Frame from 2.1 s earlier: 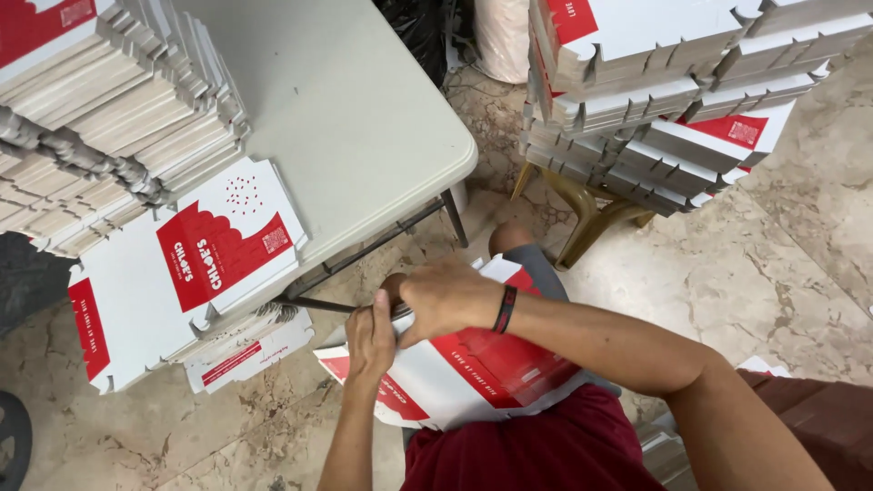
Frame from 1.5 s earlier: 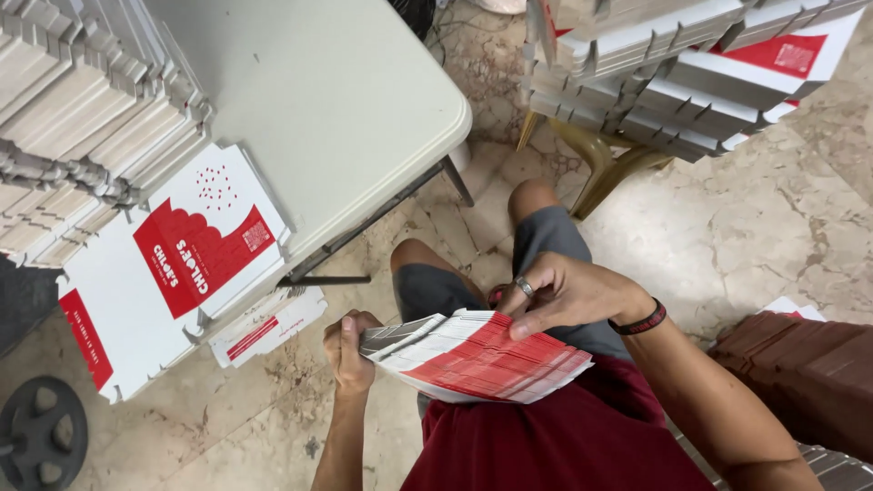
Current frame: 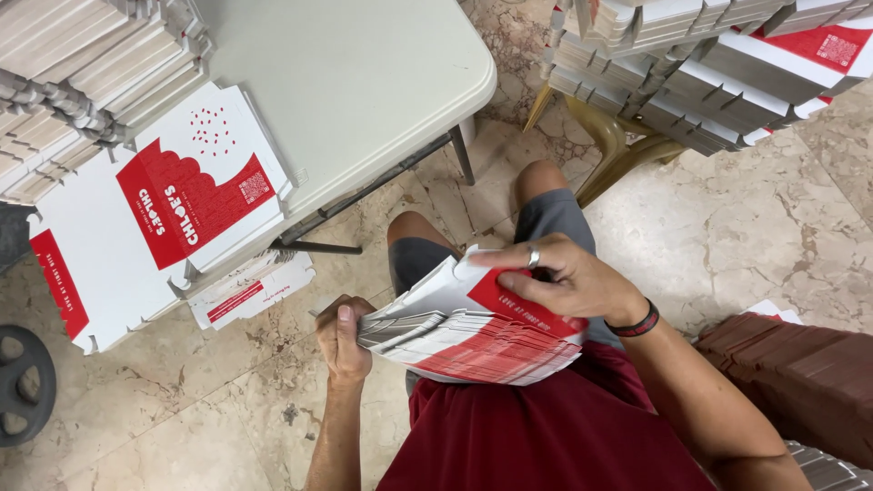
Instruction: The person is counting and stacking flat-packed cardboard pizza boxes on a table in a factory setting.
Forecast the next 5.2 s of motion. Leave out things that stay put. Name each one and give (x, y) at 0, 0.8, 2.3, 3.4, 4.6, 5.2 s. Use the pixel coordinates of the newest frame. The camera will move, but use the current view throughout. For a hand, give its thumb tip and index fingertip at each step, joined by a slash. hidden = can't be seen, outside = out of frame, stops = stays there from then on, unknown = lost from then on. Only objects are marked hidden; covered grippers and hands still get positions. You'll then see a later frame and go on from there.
bundle of flat red and white pizza boxes: (467, 327) (470, 325) (462, 323) (455, 323) stops
left hand: (338, 307)/(375, 330) (341, 305)/(376, 329) (343, 301)/(378, 325) (343, 299)/(376, 321) (353, 298)/(378, 317) (355, 295)/(381, 312)
right hand: (504, 299)/(477, 281) (506, 316)/(477, 282) (490, 338)/(463, 293) (491, 290)/(457, 292) (476, 336)/(450, 283) (469, 298)/(437, 290)

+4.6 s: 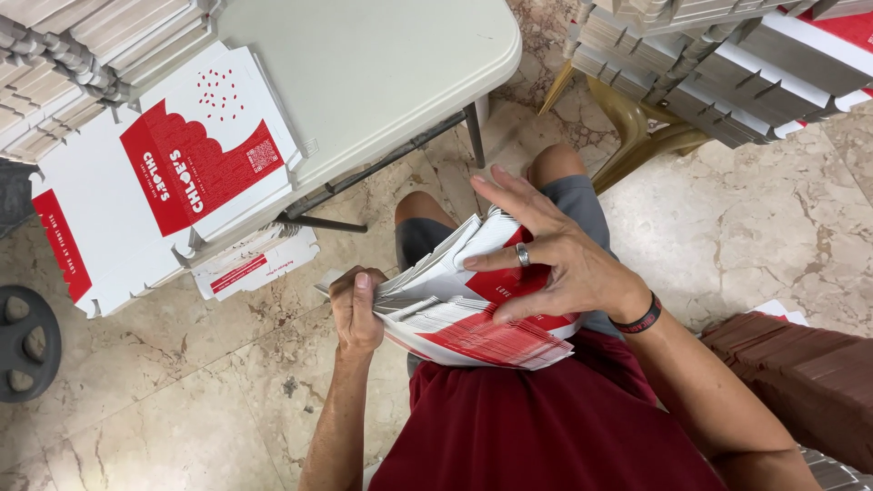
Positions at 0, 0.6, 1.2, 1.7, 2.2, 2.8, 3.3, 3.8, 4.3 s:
bundle of flat red and white pizza boxes: (467, 300) (465, 301) (465, 299) (460, 300) (460, 300) (451, 302) (454, 305) (449, 295) (442, 300)
left hand: (364, 276)/(388, 296) (366, 273)/(391, 291) (365, 274)/(390, 292) (369, 269)/(391, 283) (366, 274)/(391, 293) (366, 266)/(388, 284) (366, 267)/(389, 289) (373, 238)/(365, 240) (366, 272)/(390, 285)
right hand: (491, 321)/(467, 266) (486, 282)/(454, 272) (488, 312)/(464, 275) (500, 274)/(456, 275) (483, 312)/(460, 275) (472, 322)/(447, 270) (470, 281)/(449, 261) (469, 279)/(448, 241) (470, 304)/(446, 276)

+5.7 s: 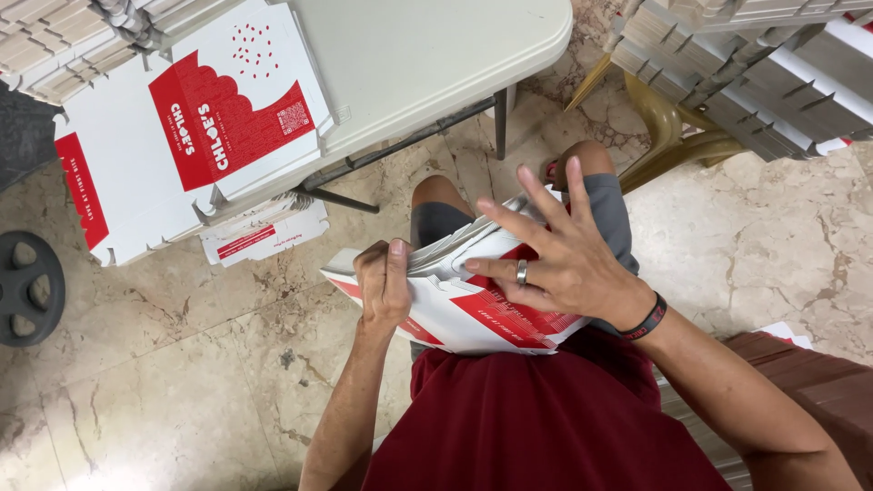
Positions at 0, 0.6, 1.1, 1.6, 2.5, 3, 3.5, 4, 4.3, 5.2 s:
bundle of flat red and white pizza boxes: (461, 291) (463, 290) (465, 318) (479, 303) (483, 280) (494, 270) (492, 264) (557, 238) (482, 20) outside
bundle of flat red and white pizza boxes: (188, 134) (188, 134) (188, 134) (188, 134) (188, 134) (188, 134) (188, 134) (188, 134) (188, 134) (220, 149)
left hand: (397, 242)/(417, 260) (402, 244)/(419, 263) (430, 258)/(434, 263) (416, 346)/(431, 343) unknown
right hand: (486, 265)/(462, 258) (487, 291)/(469, 268) (495, 281)/(480, 214) (507, 278)/(548, 245) (508, 269)/(539, 244) (528, 242)/(554, 224) (633, 189)/(621, 214) (709, 230)/(718, 228) (642, 135)/(637, 107) (421, 247)/(435, 226)

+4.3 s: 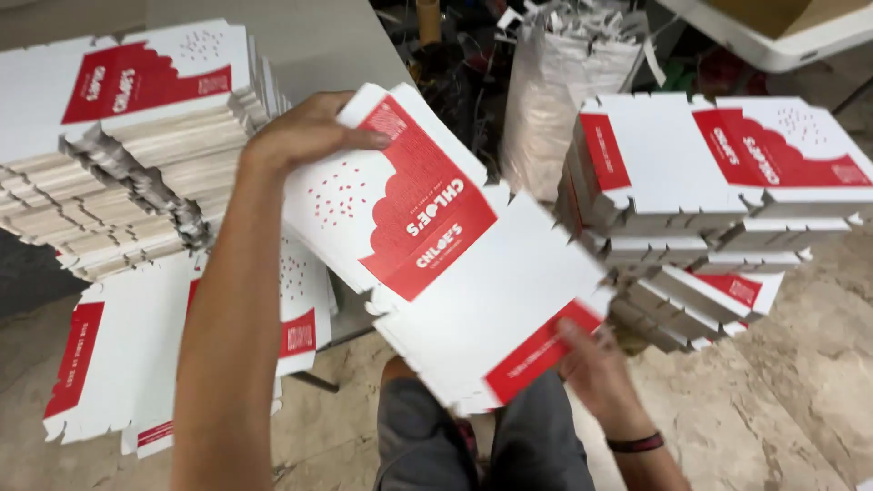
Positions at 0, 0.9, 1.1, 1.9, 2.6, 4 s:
bundle of flat red and white pizza boxes: (447, 252) (433, 216) stops
bundle of flat red and white pizza boxes: (170, 341) (210, 322) (207, 322) (18, 270) (293, 360) (313, 328)
batch of flat red and white pizza boxes: (102, 89) (102, 89) (102, 89) (114, 90) (122, 91) (177, 377)
left hand: (389, 144)/(385, 128) (95, 352)/(97, 368) (111, 366)/(96, 391) outside/(39, 84) outside (267, 392)/(266, 382)
right hand: (557, 329)/(551, 309) (395, 411)/(405, 395) (302, 368)/(319, 302) (171, 224)/(246, 175) (354, 373)/(378, 380) (337, 365)/(331, 382)

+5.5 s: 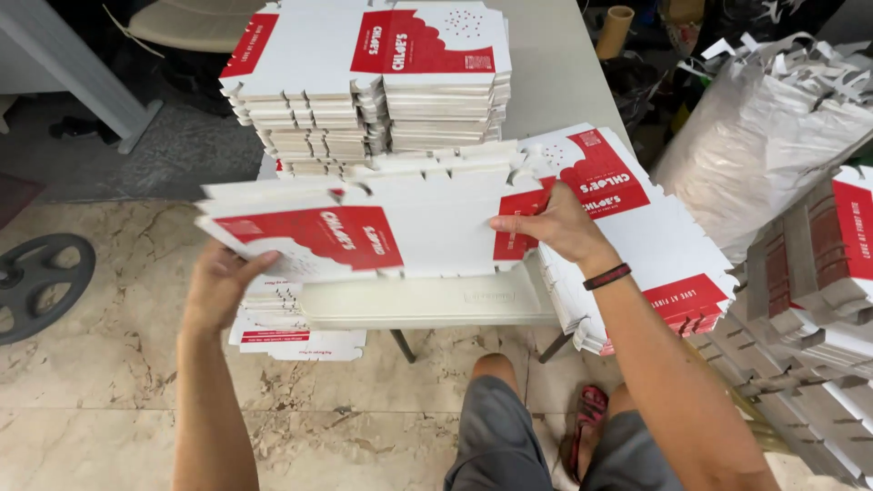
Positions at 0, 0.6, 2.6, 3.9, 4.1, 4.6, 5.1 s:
bundle of flat red and white pizza boxes: (382, 221) (394, 218) (556, 488) outside outside outside outside
left hand: (274, 263)/(259, 229) (277, 243)/(240, 209) (401, 490)/outside (487, 397)/(492, 381) (487, 394)/(491, 432) (488, 406)/(487, 449) (490, 410)/(490, 453)
right hand: (505, 234)/(506, 204) (517, 206)/(524, 183) (626, 404)/(657, 420) (584, 450)/(603, 427) outside/(682, 460) outside outside/(667, 484)

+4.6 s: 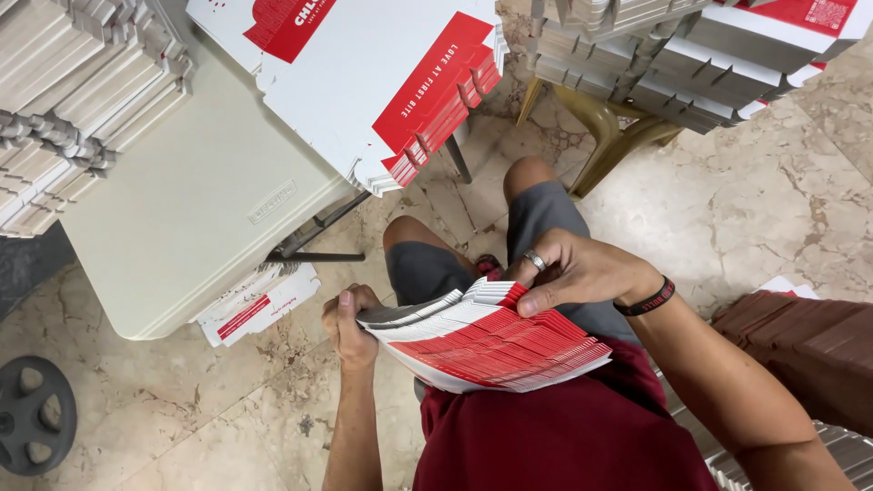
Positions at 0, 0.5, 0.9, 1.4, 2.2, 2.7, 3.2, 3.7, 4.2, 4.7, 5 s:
bundle of flat red and white pizza boxes: (484, 338) (484, 331) (485, 331) (479, 327) (470, 326) (469, 325) (468, 324) stops
left hand: (345, 294)/(376, 324) (346, 298)/(378, 326) (346, 300)/(379, 327) (347, 301)/(379, 328) (347, 303)/(377, 330) (352, 302)/(366, 332) (351, 299)/(365, 331) (351, 300)/(368, 330) (354, 297)/(366, 326) (358, 295)/(371, 325) (364, 300)/(369, 304)
right hand: (515, 315)/(498, 308) (515, 321)/(484, 276) (508, 313)/(483, 274) (506, 325)/(470, 289) (506, 300)/(465, 292) (491, 309)/(468, 269) (485, 345)/(454, 290) (479, 306)/(454, 281) (473, 349)/(446, 296) (465, 298)/(435, 286) (472, 339)/(441, 301)

